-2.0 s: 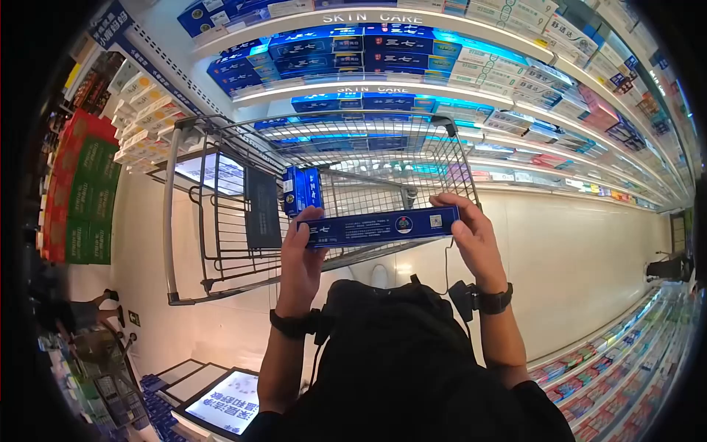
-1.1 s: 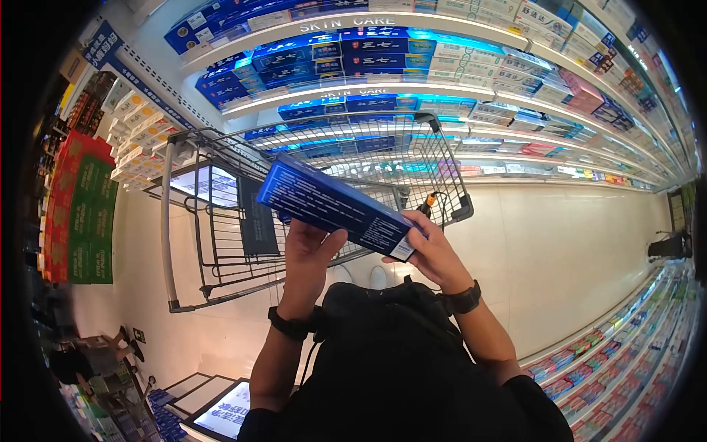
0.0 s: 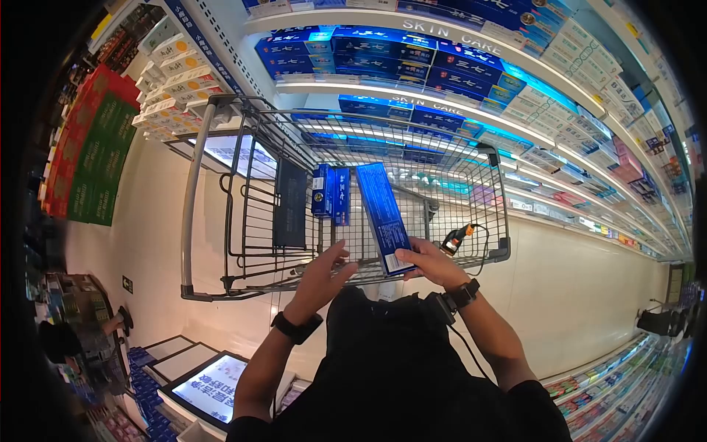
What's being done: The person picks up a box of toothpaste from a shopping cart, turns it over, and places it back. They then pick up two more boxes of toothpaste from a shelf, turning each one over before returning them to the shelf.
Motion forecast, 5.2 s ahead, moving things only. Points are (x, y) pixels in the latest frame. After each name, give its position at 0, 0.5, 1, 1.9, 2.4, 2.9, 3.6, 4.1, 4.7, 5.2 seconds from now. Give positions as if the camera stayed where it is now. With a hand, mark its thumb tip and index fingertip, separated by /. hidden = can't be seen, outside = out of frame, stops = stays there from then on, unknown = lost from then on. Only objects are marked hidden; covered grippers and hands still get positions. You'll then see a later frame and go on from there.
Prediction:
long blue toothpaste box: (383, 217) (345, 187) (337, 189) stops
left hand: (354, 268)/(343, 242) (324, 288)/(321, 266) (324, 284)/(320, 263) (325, 290)/(320, 271) (320, 266)/(314, 240) (300, 6)/outside outside outside outside outside
right hand: (399, 251)/(391, 249) (347, 205)/(351, 212) (337, 209)/(342, 215) (355, 185)/(359, 189) (395, 25)/(405, 13) (407, 3)/outside (414, 7)/outside (413, 10)/outside (413, 11)/outside (409, 10)/(422, 0)

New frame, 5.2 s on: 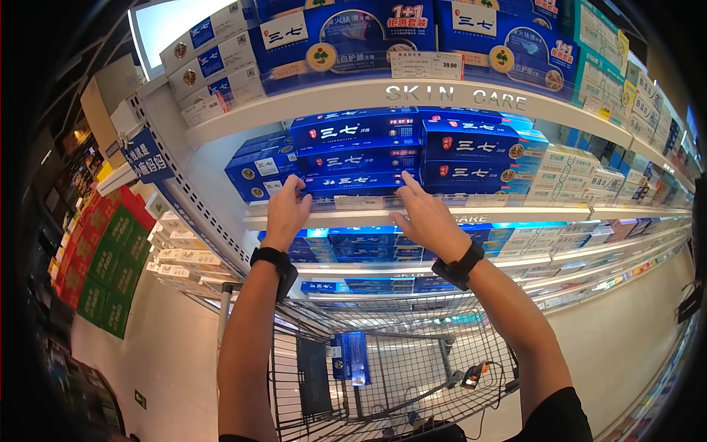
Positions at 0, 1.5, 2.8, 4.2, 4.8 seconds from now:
left hand: (308, 197)/(300, 189) (308, 194)/(301, 187) (307, 186)/(302, 183) (296, 186)/(292, 182) (294, 185)/(285, 195)
right hand: (396, 215)/(406, 199) (396, 210)/(405, 196) (381, 218)/(388, 192) (372, 219)/(379, 195) (375, 199)/(387, 185)

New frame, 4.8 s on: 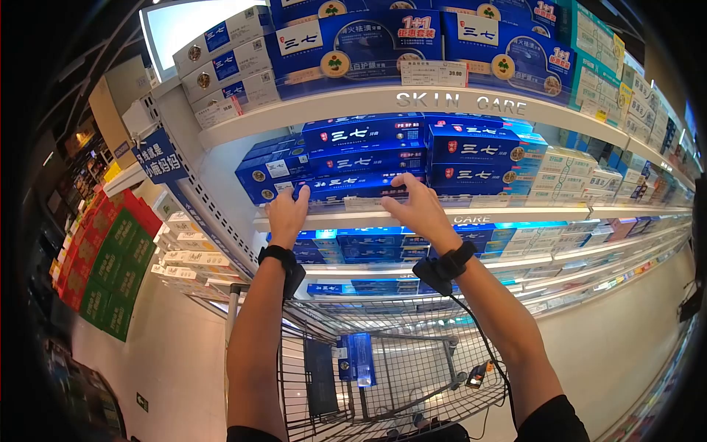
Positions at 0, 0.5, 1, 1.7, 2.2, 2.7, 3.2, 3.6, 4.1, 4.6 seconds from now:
long blue toothpaste box: (358, 186) (333, 179) (337, 304) (360, 416) (369, 425) (358, 427) (361, 426) (366, 423) (374, 432) (364, 427)
left hand: (305, 187)/(295, 196) (278, 187)/(275, 186) (259, 305)/(262, 291) (279, 414)/(297, 401) (282, 412)/(310, 399) (284, 409)/(307, 403) (279, 414)/(300, 403) (298, 430)/(300, 409) (295, 430)/(305, 422) (278, 428)/(287, 396)
right hand: (385, 200)/(396, 187) (381, 210)/(392, 183) (411, 362)/(432, 316) (419, 428)/(431, 396) (456, 428)/(426, 416) (428, 440)/(393, 428) (443, 426)/(410, 421) (451, 416)/(432, 395) (452, 423)/(444, 391) (434, 432)/(434, 392)

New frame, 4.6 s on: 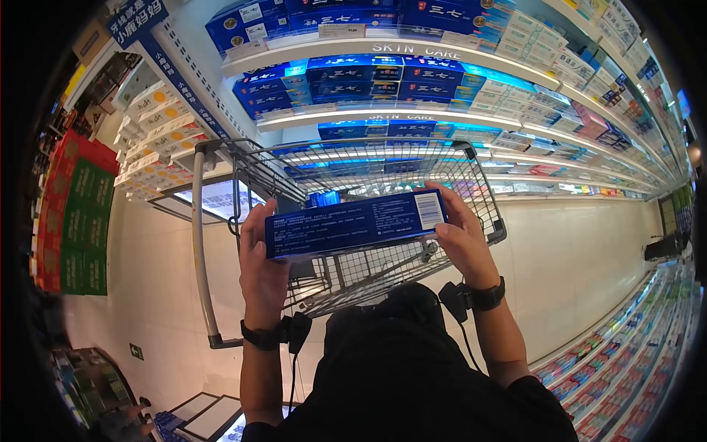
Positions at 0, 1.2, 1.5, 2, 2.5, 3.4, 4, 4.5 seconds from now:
long blue toothpaste box: (356, 224) (349, 198) (347, 192) (350, 197) (359, 201) (358, 213) (340, 216) (333, 217)
left hand: (253, 244)/(262, 205) (284, 215)/(281, 192) (297, 233)/(275, 199) (297, 231)/(262, 183) (287, 237)/(284, 193) (354, 257)/(342, 236) (338, 286)/(332, 274) (340, 287)/(335, 276)
right hand: (438, 226)/(427, 185) (429, 187)/(426, 149) (425, 182)/(419, 153) (438, 177)/(424, 161) (445, 179)/(435, 168) (359, 225)/(358, 220) (339, 224)/(344, 222) (332, 227)/(341, 222)

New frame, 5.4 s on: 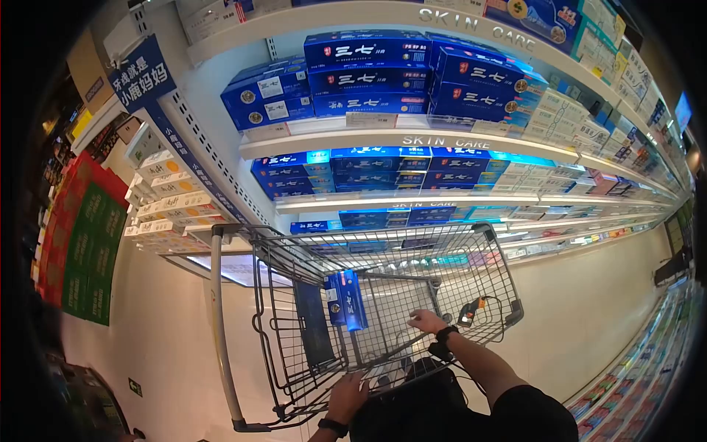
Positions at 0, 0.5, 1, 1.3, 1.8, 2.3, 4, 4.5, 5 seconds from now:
left hand: (368, 383)/(361, 374) (368, 385)/(362, 377) (369, 385)/(360, 376) (368, 385)/(361, 377) (369, 385)/(361, 379) (362, 233)/(351, 193) unknown
right hand: (407, 323)/(411, 314) (465, 325)/(467, 318) (464, 329)/(465, 326) (464, 329)/(466, 327) stops

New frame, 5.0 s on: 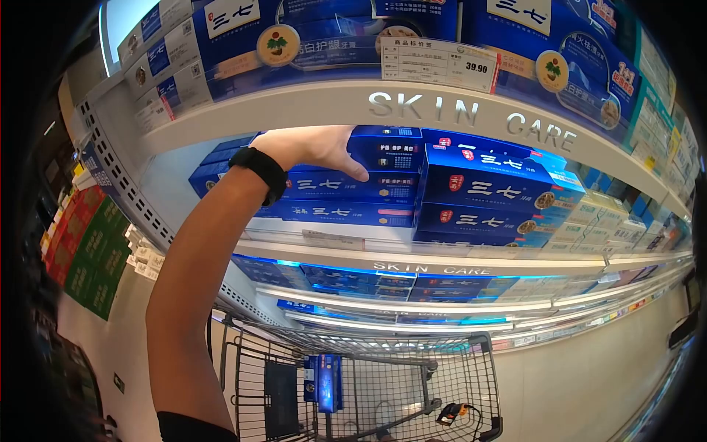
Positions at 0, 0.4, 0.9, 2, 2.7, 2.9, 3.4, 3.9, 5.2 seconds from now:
left hand: (361, 179)/(364, 127) (364, 182)/(362, 128) (335, 171)/(314, 131) (378, 105)/(357, 97) (353, 128)/(342, 115) (281, 133)/(272, 125) (275, 202)/(265, 201) stops

